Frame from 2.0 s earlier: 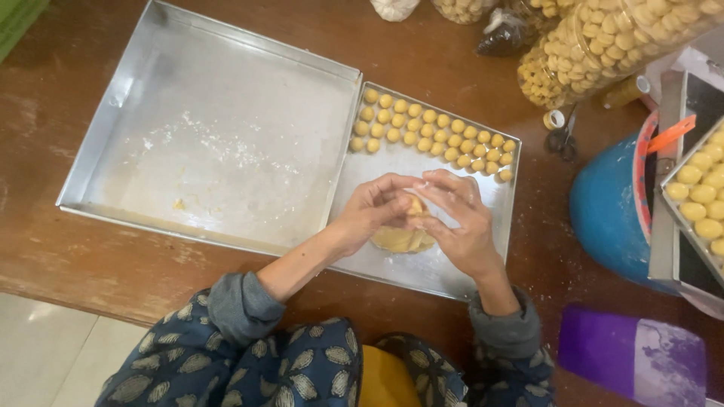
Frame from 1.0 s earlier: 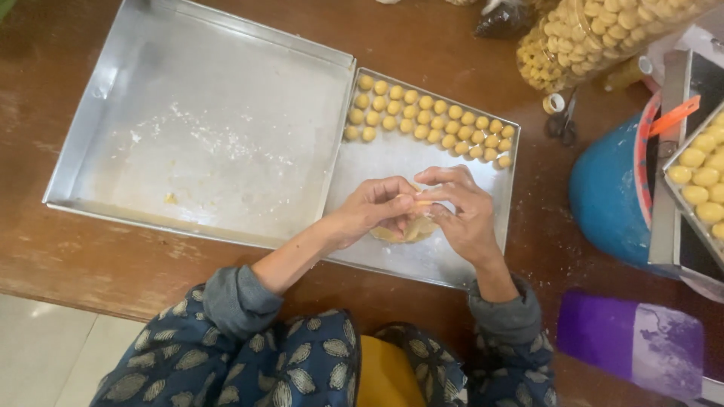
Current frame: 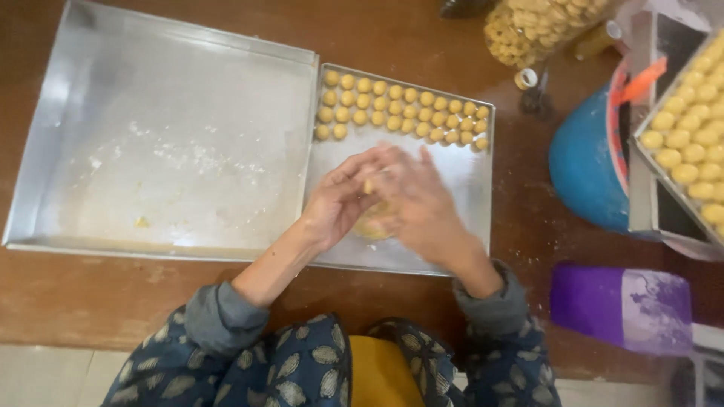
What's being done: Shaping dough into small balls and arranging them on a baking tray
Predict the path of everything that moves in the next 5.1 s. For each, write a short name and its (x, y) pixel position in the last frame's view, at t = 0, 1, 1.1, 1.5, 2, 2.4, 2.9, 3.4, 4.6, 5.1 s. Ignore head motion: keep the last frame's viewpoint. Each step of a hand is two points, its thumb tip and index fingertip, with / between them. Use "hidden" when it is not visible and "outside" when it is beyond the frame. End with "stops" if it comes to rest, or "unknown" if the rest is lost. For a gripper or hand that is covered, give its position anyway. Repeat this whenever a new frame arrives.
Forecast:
small yellow dough ball: (370, 187) (357, 203) (356, 205) (350, 212) (378, 198) (389, 199) (383, 199) (379, 200) (365, 186) (348, 192)
left hand: (367, 175)/(381, 150) (321, 151)/(379, 139) (314, 148)/(379, 141) (308, 147)/(368, 137) (368, 179)/(393, 172) (381, 187)/(398, 187) (390, 200)/(399, 198) (390, 201)/(393, 202) (364, 172)/(379, 157) (326, 151)/(387, 146)
right hand: (361, 222)/(364, 171) (339, 287)/(318, 220) (345, 248)/(341, 196) (382, 265)/(350, 221) (370, 214)/(376, 184) (383, 207)/(387, 188) (387, 209)/(387, 191) (381, 210)/(381, 193) (393, 203)/(393, 160) (340, 250)/(334, 190)

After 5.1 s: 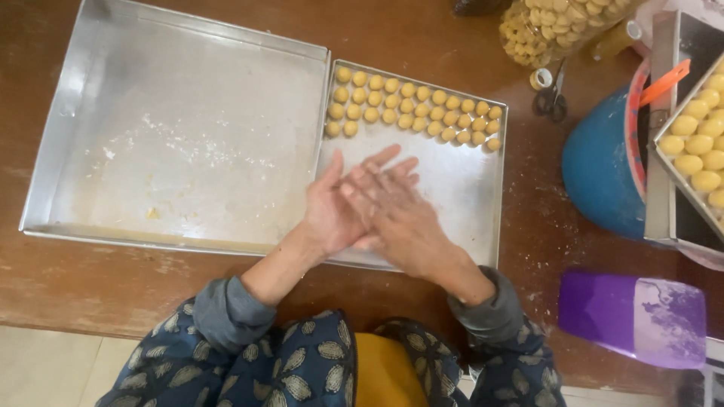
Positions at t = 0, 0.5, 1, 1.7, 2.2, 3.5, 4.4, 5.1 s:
small yellow dough ball: (358, 190) (339, 196) (342, 199) (347, 202) (377, 189) (386, 193) (381, 187) (361, 191)
left hand: (337, 148)/(398, 144) (294, 129)/(361, 114) (326, 148)/(388, 143) (315, 141)/(372, 132) (358, 155)/(400, 158) (388, 179)/(406, 178) (378, 175)/(387, 175) (328, 151)/(388, 143)
right hand: (348, 247)/(343, 187) (342, 261)/(332, 210) (334, 256)/(327, 204) (354, 254)/(342, 204) (369, 204)/(377, 175) (384, 197)/(388, 184) (402, 200)/(402, 182) (344, 260)/(330, 192)

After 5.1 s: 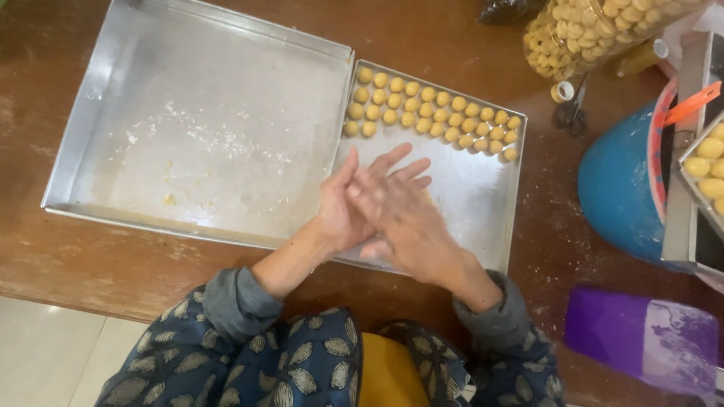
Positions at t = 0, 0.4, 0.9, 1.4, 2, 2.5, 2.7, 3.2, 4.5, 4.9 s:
small yellow dough ball: (378, 192) (365, 194) (384, 193) (403, 191) (396, 197) (358, 220) (373, 201) (401, 194) (386, 134) (384, 135)
left hand: (347, 150)/(408, 146) (327, 138)/(388, 129) (336, 142)/(393, 137) (398, 176)/(419, 186) (380, 161)/(424, 164) (328, 140)/(380, 133) (344, 142)/(402, 141) (393, 170)/(421, 184) (422, 224)/(436, 217) (411, 200)/(420, 201)
right hand: (357, 259)/(347, 191) (368, 246)/(362, 188) (376, 237)/(355, 196) (385, 205)/(400, 174) (382, 209)/(391, 179) (379, 278)/(356, 236) (369, 221)/(365, 182) (382, 209)/(398, 178) (388, 145)/(380, 127) (420, 202)/(417, 188)

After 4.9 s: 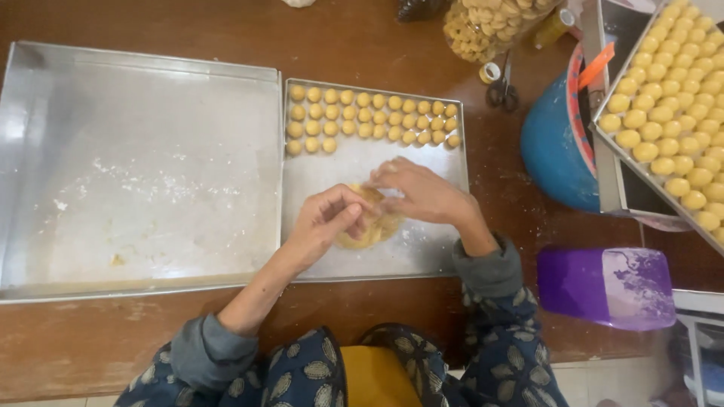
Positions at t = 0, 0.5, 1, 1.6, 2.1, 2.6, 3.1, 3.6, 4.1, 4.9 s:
small yellow dough ball: hidden hidden hidden (389, 196) (370, 209) (367, 205) (361, 198) (360, 203) (361, 208) (365, 203)
left hand: (361, 206)/(371, 205) (362, 206)/(369, 200) (367, 214)/(374, 209) (366, 216)/(374, 211) (370, 213)/(363, 196) (360, 201)/(367, 192) (346, 197)/(364, 190) (348, 193)/(371, 185) (351, 197)/(370, 183) (356, 202)/(368, 195)
right hand: (370, 206)/(367, 192) (377, 225)/(371, 199) (384, 214)/(368, 193) (395, 199)/(384, 189) (376, 217)/(367, 201) (360, 219)/(362, 195) (364, 207)/(363, 185) (358, 211)/(357, 193) stops

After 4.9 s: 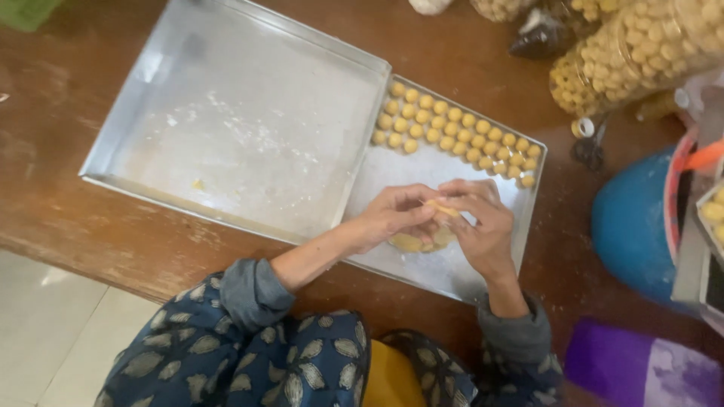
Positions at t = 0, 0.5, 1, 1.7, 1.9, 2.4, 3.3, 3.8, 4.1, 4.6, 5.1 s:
small yellow dough ball: (445, 209) (443, 215) (427, 207) (420, 199) (396, 198) (400, 204) (408, 214) (429, 209) (432, 206) (434, 212) (424, 210)
left hand: (436, 206)/(447, 204) (433, 206)/(440, 215) (428, 198)/(440, 199) (419, 192)/(432, 165) (374, 152)/(420, 141) (376, 159)/(432, 157) (391, 163)/(441, 173) (428, 191)/(445, 195) (437, 205)/(448, 200) (436, 210)/(440, 216) (427, 198)/(436, 200)
right hand: (434, 217)/(441, 199) (432, 224)/(440, 195) (459, 209)/(461, 201) (423, 227)/(432, 182) (385, 266)/(384, 206) (375, 286)/(363, 221) (407, 225)/(408, 197) (433, 214)/(435, 197) (430, 220)/(438, 189) (434, 217)/(439, 211) (442, 208)/(441, 207)

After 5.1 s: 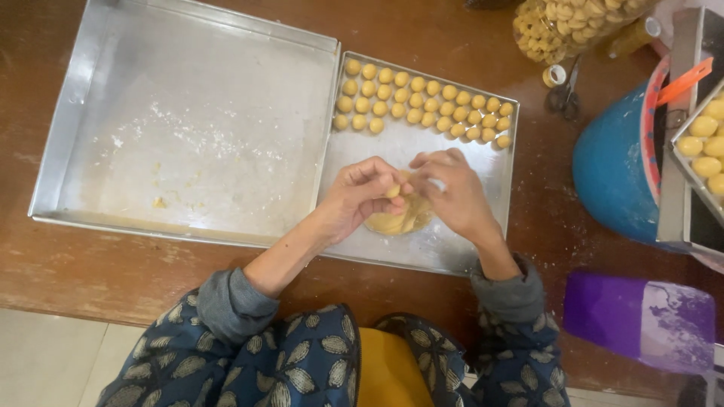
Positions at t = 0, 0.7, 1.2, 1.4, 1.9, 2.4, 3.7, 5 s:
small yellow dough ball: (393, 191) hidden hidden hidden hidden (356, 200) (401, 128) (394, 127)
left hand: (393, 178)/(404, 178) (323, 136)/(376, 118) (336, 146)/(396, 137) (318, 130)/(378, 116) (327, 140)/(386, 133) (330, 140)/(385, 134) (414, 208)/(432, 198) (404, 190)/(414, 180)
right hand: (414, 185)/(413, 183) (355, 263)/(336, 203) (349, 268)/(336, 204) (374, 278)/(345, 223) (360, 242)/(354, 194) (378, 237)/(351, 198) (406, 139)/(395, 118) (432, 183)/(421, 170)

